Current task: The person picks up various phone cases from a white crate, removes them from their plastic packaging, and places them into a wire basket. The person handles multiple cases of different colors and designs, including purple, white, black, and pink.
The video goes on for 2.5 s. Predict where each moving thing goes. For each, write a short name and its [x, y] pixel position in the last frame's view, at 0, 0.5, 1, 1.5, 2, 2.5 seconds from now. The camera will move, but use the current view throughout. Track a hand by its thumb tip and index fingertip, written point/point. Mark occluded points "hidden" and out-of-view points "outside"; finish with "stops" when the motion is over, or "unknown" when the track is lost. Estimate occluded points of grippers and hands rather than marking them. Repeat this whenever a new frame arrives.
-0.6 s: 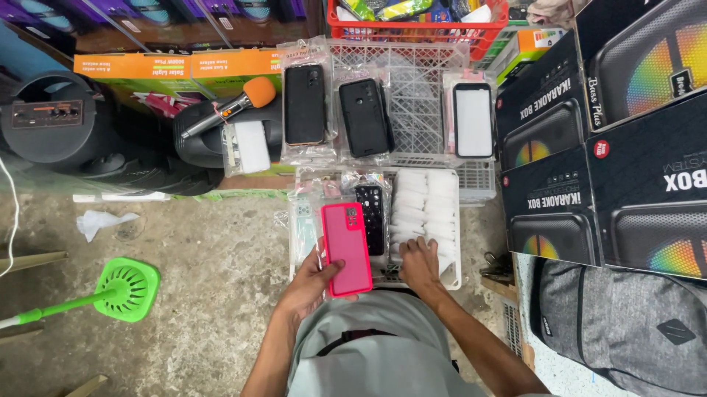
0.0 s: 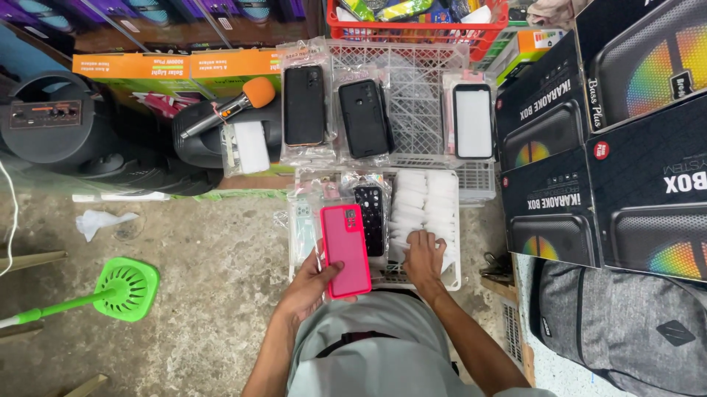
pink phone case in plastic packaging: [346, 250] [374, 246] [387, 114] [374, 109] stops
black-rimmed white phone case in plastic packaging: [473, 121] [473, 121] [473, 121] [478, 112] [497, 115] [404, 228]
left hand: [340, 265]/[341, 235] [368, 253]/[373, 243] [371, 171]/[362, 160] [376, 187]/[377, 176] [403, 205]/[409, 192] [383, 228]/[400, 223]
right hand: [408, 250]/[410, 239] [396, 239]/[397, 219] [391, 113]/[411, 85] [447, 126]/[493, 96] [465, 142]/[507, 116] [409, 245]/[417, 216]

